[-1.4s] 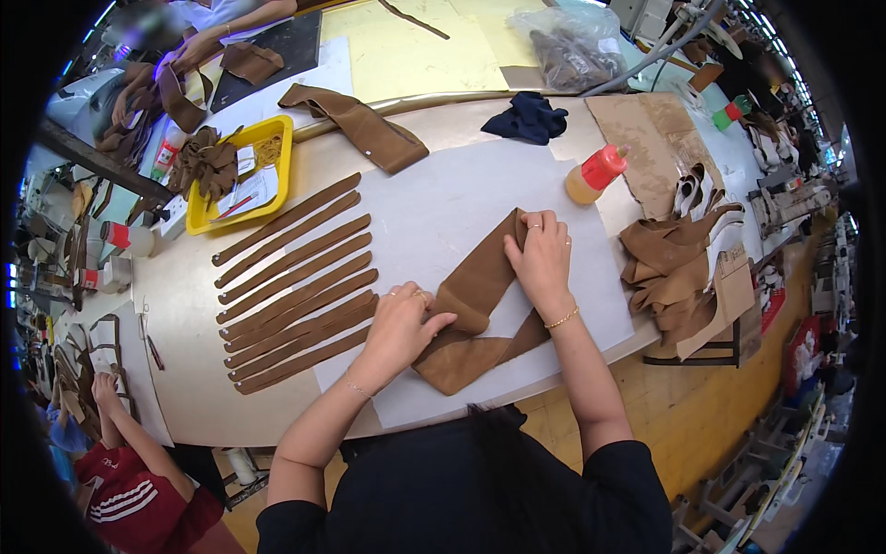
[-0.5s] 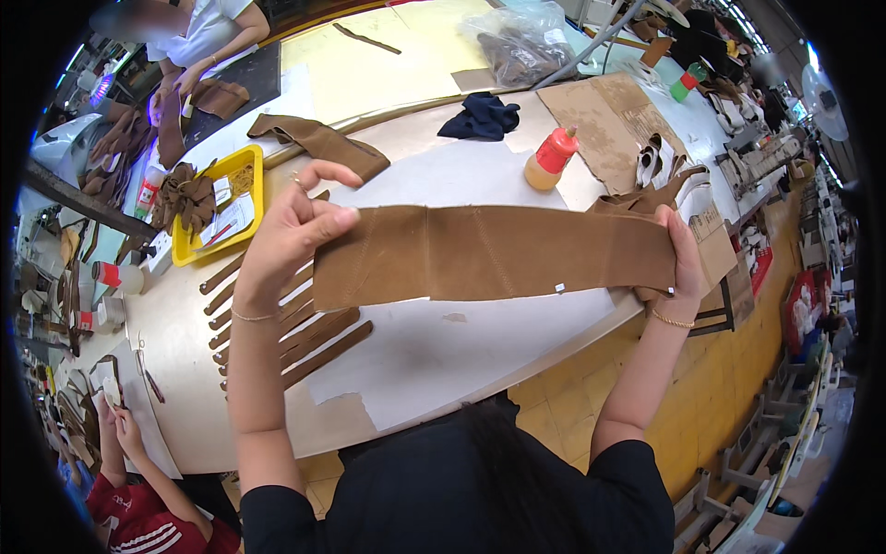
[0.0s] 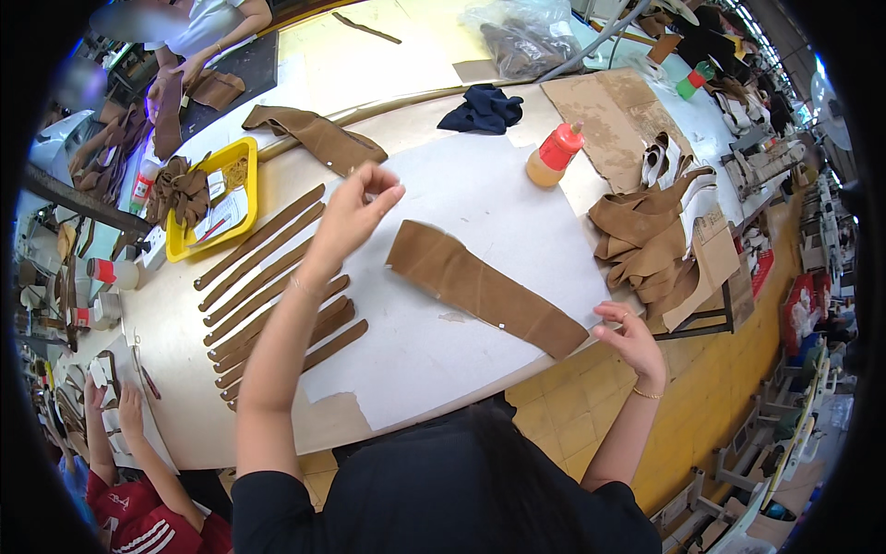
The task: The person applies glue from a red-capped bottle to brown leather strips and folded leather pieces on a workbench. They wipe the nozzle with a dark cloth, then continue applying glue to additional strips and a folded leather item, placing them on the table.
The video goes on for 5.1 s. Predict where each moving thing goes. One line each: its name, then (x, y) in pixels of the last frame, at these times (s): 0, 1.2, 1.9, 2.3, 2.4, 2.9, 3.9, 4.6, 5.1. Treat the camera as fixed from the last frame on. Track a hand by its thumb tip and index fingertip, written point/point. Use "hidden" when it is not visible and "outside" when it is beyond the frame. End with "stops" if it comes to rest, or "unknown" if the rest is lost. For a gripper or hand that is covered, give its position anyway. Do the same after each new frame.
wide brown leather loop: (482, 291) (464, 297) (445, 289) (433, 285) (434, 281) (435, 282) (433, 299) (438, 292) (439, 289)
red-capped glue bottle: (554, 157) (557, 142) (486, 121) (485, 129) (494, 131) (543, 189) (507, 136) (491, 136) (494, 141)
left hand: (403, 194)/(397, 193) (416, 253)/(435, 245) (456, 307)/(448, 263) (443, 295)/(435, 257) (443, 292)/(435, 255) (444, 299)/(435, 251) (449, 336)/(442, 274) (459, 331)/(448, 262) (459, 328)/(448, 263)
right hand: (599, 325)/(598, 314) (588, 148)/(531, 141) (515, 159)/(531, 106) (523, 159)/(527, 121) (526, 166)/(538, 131) (611, 186)/(569, 165) (575, 185)/(548, 100) (538, 194)/(551, 98) (532, 191)/(555, 97)

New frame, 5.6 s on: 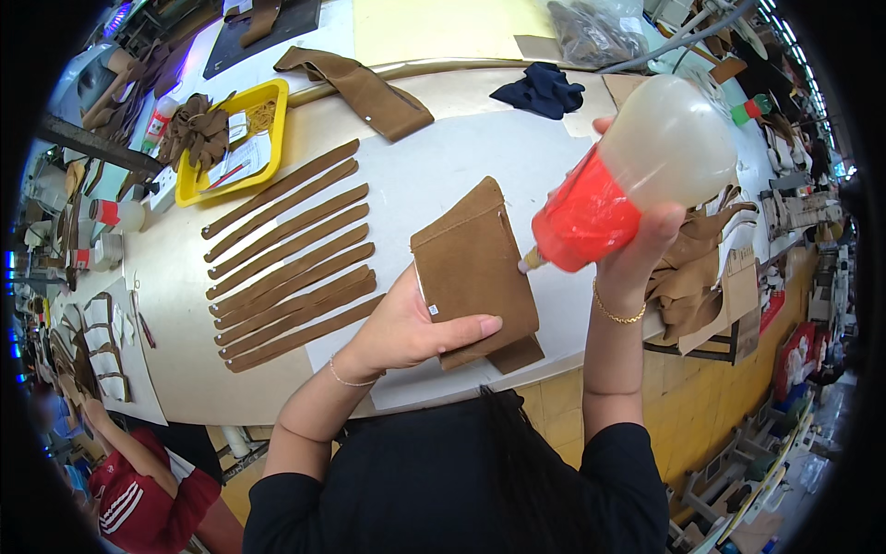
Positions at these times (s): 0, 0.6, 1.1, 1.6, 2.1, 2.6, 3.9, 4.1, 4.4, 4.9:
wide brown leather loop: (473, 274) (476, 270) (474, 264) (463, 243) (476, 274) (477, 272) (482, 279) (481, 279) (479, 277) (469, 265)
red-capped glue bottle: (634, 180) (621, 178) (624, 222) (677, 162) (622, 79) (612, 121) (633, 184) (617, 194) (594, 209) (675, 190)
left hand: (500, 325)/(494, 251) (502, 318)/(496, 247) (495, 293)/(491, 248) (491, 272)/(486, 235) (505, 328)/(500, 259) (508, 323)/(504, 249) (480, 256)/(489, 242) (469, 264)/(476, 266) (472, 248)/(484, 272) (454, 219)/(476, 218)
right hand: (658, 215)/(633, 115) (641, 213)/(615, 109) (668, 254)/(609, 153) (738, 185)/(660, 106) (660, 78)/(599, 50) (638, 123)/(586, 70) (674, 235)/(608, 111) (603, 271)/(575, 149) (557, 305)/(539, 181) (719, 218)/(641, 131)

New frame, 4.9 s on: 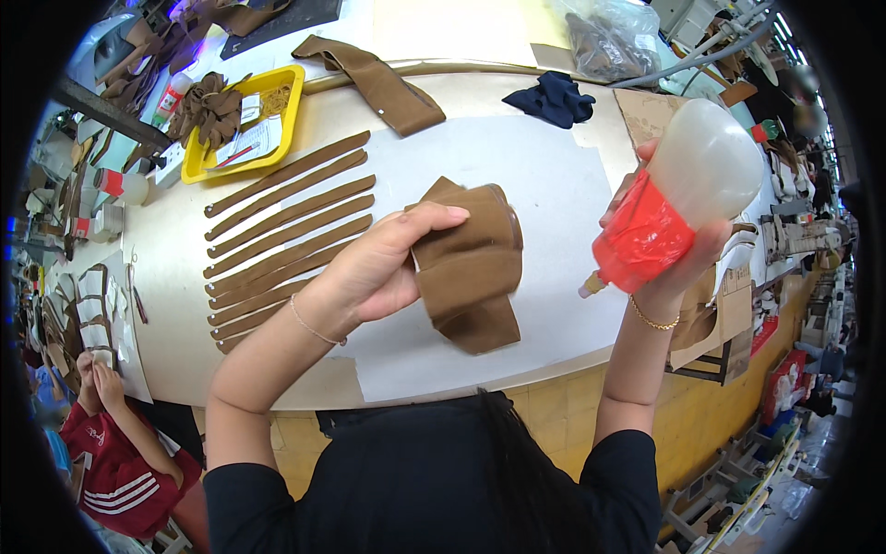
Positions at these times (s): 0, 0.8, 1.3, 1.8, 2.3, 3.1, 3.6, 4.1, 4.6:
wide brown leather loop: (471, 259) (471, 253) (489, 265) (490, 265) (487, 260) (483, 252) (485, 259) (504, 267) (503, 269)
red-capped glue bottle: (676, 198) (654, 168) (653, 162) (649, 175) (656, 196) (644, 224) (699, 217) (667, 158) (658, 172)
left hand: (459, 212)/(480, 214) (468, 255)/(486, 242) (510, 312)/(502, 233) (509, 311)/(498, 228) (508, 307)/(494, 228) (504, 297)/(494, 224) (448, 209)/(494, 218) (520, 326)/(522, 259) (524, 330)/(526, 255)
right hand: (717, 226)/(646, 141) (713, 172)/(634, 124) (669, 198)/(655, 99) (661, 224)/(647, 108) (692, 222)/(652, 131) (665, 263)/(636, 165) (757, 233)/(674, 169) (710, 178)/(658, 105) (693, 196)/(653, 107)

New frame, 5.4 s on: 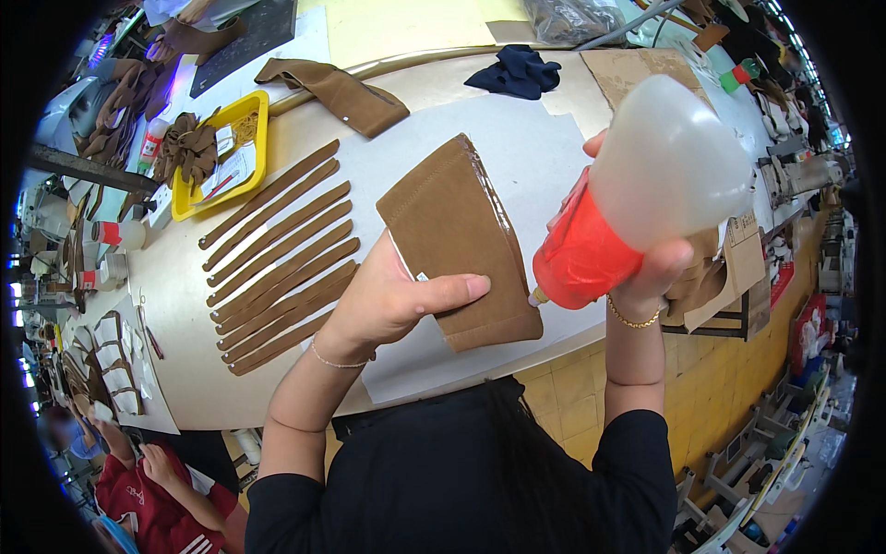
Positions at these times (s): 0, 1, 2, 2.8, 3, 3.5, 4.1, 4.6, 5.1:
wide brown leather loop: (460, 241) outside (359, 38) (359, 38) (359, 38) (369, 38) outside outside outside
red-capped glue bottle: (637, 194) (617, 207) (609, 197) (616, 191) (616, 195) (604, 198) stops
left hand: (488, 284)/(481, 215) outside (512, 226)/(515, 213) (251, 308)/(262, 304) (310, 138)/(330, 131) (373, 39)/(376, 43) outside unknown
right hand: (648, 272)/(618, 131) (647, 204)/(604, 186) (641, 191)/(595, 180) (650, 190)/(607, 172) (648, 191)/(603, 174) (641, 193)/(595, 182) stops

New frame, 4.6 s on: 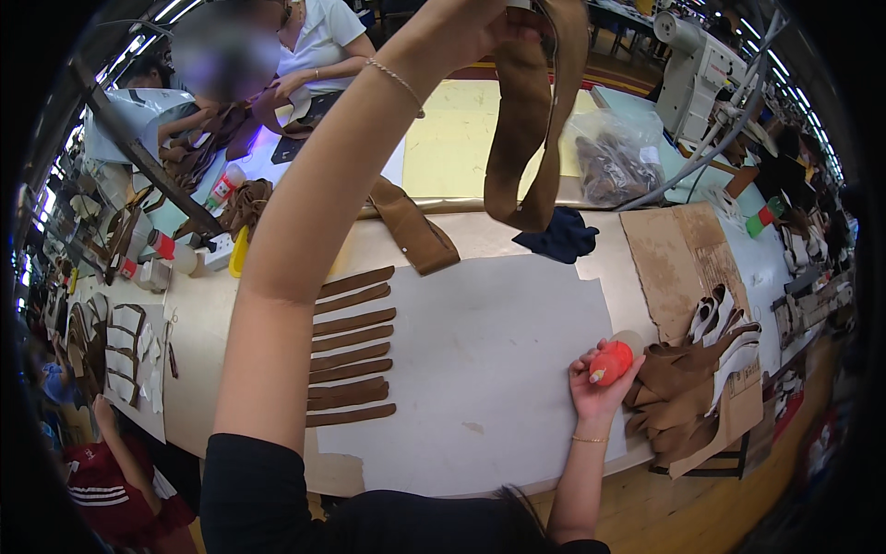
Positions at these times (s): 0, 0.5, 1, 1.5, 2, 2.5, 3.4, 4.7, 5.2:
wide brown leather loop: (530, 104) (478, 88) (452, 103) (459, 105) (454, 151) (446, 155) (440, 178) (436, 177) (421, 169)
left hand: outside (452, 27)/(460, 21) (439, 61)/(441, 60) (448, 94)/(449, 93) (445, 147)/(429, 123) (423, 134)/(387, 106) (415, 151)/(390, 147) (390, 137)/(371, 129) (369, 137)/(349, 121)

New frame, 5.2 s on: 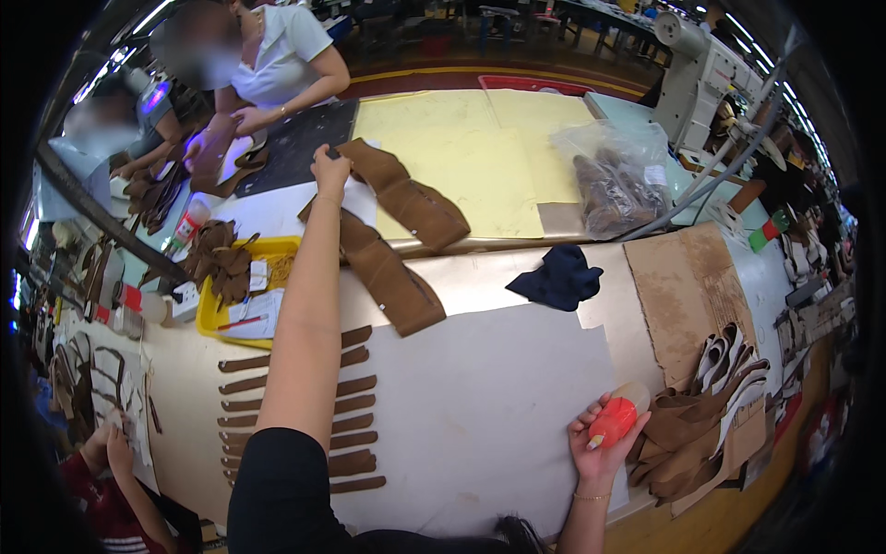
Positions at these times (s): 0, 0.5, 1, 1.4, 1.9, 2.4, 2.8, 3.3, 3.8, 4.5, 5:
red-capped glue bottle: (617, 415) (622, 412) (624, 402) (638, 387) (638, 388) (636, 392) (634, 397) (631, 399) (628, 400) (618, 397) (613, 403)
pair of thin brown leather strips: (252, 384) (252, 384) (252, 384) (252, 384) (252, 384) (252, 384) (252, 384) (269, 387) (265, 406) outside (475, 439)
left hand: (346, 160)/(324, 142) (185, 272)/(187, 250) (179, 448)/(177, 436) (214, 463)/(219, 458) (225, 459)/(227, 455) (224, 420)/(227, 416) (228, 389)/(230, 385) (244, 371)/(238, 371) (227, 359)/(229, 359) outside (449, 334)/(451, 324)
right hand: (651, 412)/(610, 397) (654, 407)/(615, 392) (657, 401)/(619, 381) (666, 391)/(630, 368) (665, 393)/(631, 369) (664, 395)/(632, 374) (664, 398)/(631, 378) (662, 402)/(627, 380) (656, 401)/(618, 385) (650, 397)/(619, 382) (649, 398)/(615, 385)

